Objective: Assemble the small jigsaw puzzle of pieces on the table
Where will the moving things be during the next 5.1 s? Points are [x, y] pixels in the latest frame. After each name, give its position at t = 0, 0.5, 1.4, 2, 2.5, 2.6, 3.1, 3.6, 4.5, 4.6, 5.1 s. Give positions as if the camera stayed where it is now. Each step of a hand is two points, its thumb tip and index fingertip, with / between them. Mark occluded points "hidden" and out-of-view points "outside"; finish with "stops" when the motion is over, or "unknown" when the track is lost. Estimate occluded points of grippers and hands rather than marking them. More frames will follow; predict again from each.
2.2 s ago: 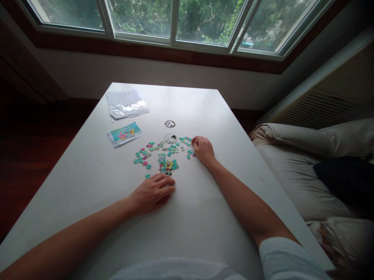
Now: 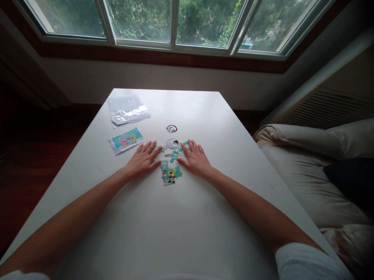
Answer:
bunch of teal and pink puzzle pieces: [148, 153] [150, 143] stops
left hand: [160, 161]/[162, 147] [160, 150]/[162, 140] [162, 156]/[166, 153] [162, 156]/[167, 154] [162, 156]/[167, 154] [162, 157]/[167, 154] [167, 167]/[172, 161] [166, 169]/[172, 162] [165, 166]/[171, 160] [165, 164]/[170, 159] [145, 142]/[148, 142]
right hand: [178, 159]/[182, 144] [181, 150]/[183, 139] [179, 155]/[178, 154] [181, 157]/[178, 152] [182, 157]/[181, 154] [182, 156]/[181, 153] [183, 154]/[179, 150] [179, 156]/[178, 152] [175, 168]/[172, 164] [175, 168]/[173, 164] [182, 159]/[179, 154]

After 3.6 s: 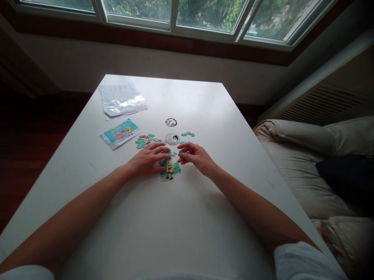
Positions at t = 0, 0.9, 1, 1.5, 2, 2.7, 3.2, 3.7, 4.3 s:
partly assembled SpongeBob puzzle: [168, 169] [167, 165] [167, 165] [168, 165] [168, 165] [168, 165] [165, 175] [167, 180] [167, 180]
left hand: [164, 168]/[172, 159] [164, 164]/[170, 158] [163, 162]/[169, 156] [142, 137]/[145, 138] [147, 142]/[150, 142] [135, 139]/[143, 138] [144, 141]/[147, 138] [142, 141]/[150, 137] [146, 143]/[150, 137]
right hand: [180, 155]/[178, 149] [175, 168]/[171, 163] [175, 167]/[173, 163] [183, 157]/[179, 151] [183, 157]/[181, 151] [183, 158]/[178, 156] [170, 182]/[165, 180] [179, 160]/[176, 161] [186, 149]/[184, 151]

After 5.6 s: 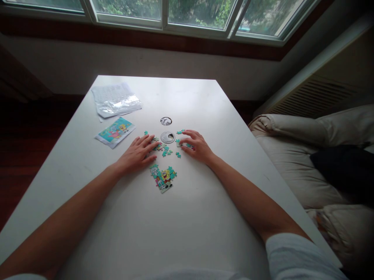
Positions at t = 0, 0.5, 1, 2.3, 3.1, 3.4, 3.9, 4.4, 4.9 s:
left hand: [156, 156]/[160, 144] [156, 157]/[162, 144] [155, 156]/[160, 144] [150, 147]/[152, 139] [140, 141]/[143, 137] [140, 141]/[143, 137] [143, 143]/[147, 139] [137, 140]/[144, 138] [137, 140]/[141, 139]
right hand: [183, 147]/[180, 144] [185, 144]/[182, 140] [199, 135]/[194, 132] [186, 147]/[178, 144] [179, 155]/[176, 152] [177, 157]/[177, 153] [178, 150]/[179, 152] [178, 151]/[179, 152] [177, 153]/[178, 155]

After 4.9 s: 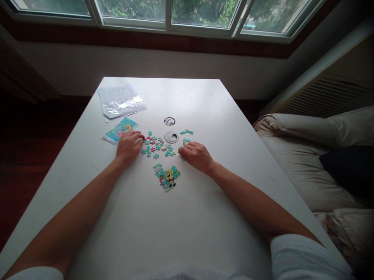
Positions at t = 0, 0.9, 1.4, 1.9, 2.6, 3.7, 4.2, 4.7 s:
left hand: [142, 140]/[145, 139] [141, 140]/[145, 138] [140, 140]/[145, 138] [142, 140]/[145, 139] [143, 141]/[146, 137] [158, 150]/[162, 143] [156, 150]/[161, 149] [158, 148]/[158, 146]

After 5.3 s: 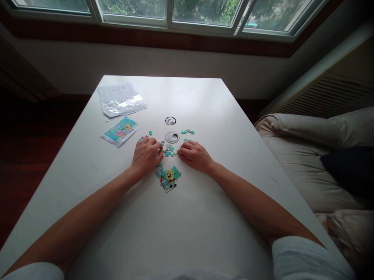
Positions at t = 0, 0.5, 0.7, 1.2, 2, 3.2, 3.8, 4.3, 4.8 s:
partly assembled SpongeBob puzzle: [168, 178] [168, 178] [168, 178] [167, 174] [168, 170] [168, 170] [170, 171] [168, 175] [166, 175]
single pale green puzzle piece: [162, 150] [167, 151] [173, 156] [179, 152] [175, 174] [174, 176] [176, 178] [174, 184] hidden
left hand: [162, 152]/[162, 151] [167, 152]/[169, 149] [171, 156]/[171, 154] [175, 187]/[173, 182] [166, 196]/[171, 182] [165, 195]/[171, 182] [165, 195]/[171, 183] [168, 201]/[174, 185] [168, 200]/[174, 185]
right hand: [180, 155]/[179, 156] [177, 155]/[175, 151] [176, 157]/[176, 155] [182, 154]/[178, 153] [178, 176]/[175, 176] [174, 176]/[175, 178] [180, 168]/[181, 171] [184, 163]/[185, 166] [193, 156]/[192, 160]

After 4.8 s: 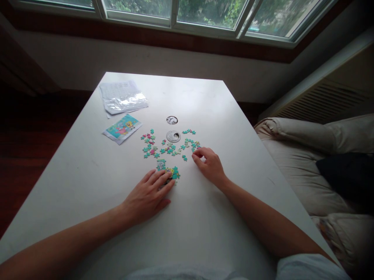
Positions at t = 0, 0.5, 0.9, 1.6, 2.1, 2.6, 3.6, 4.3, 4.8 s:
left hand: [169, 198]/[175, 183] [166, 191]/[173, 181] [166, 191]/[172, 181] [166, 191]/[172, 184] [153, 173]/[160, 176] [155, 175]/[163, 177] [146, 164]/[152, 157] [147, 165]/[151, 159] [149, 165]/[153, 155]
right hand: [195, 156]/[194, 159] [193, 158]/[192, 161] [190, 159]/[190, 163] [189, 160]/[189, 163] [189, 160]/[189, 163] [189, 160]/[189, 163] [201, 149]/[200, 152] [205, 146]/[203, 144] [201, 148]/[199, 142]

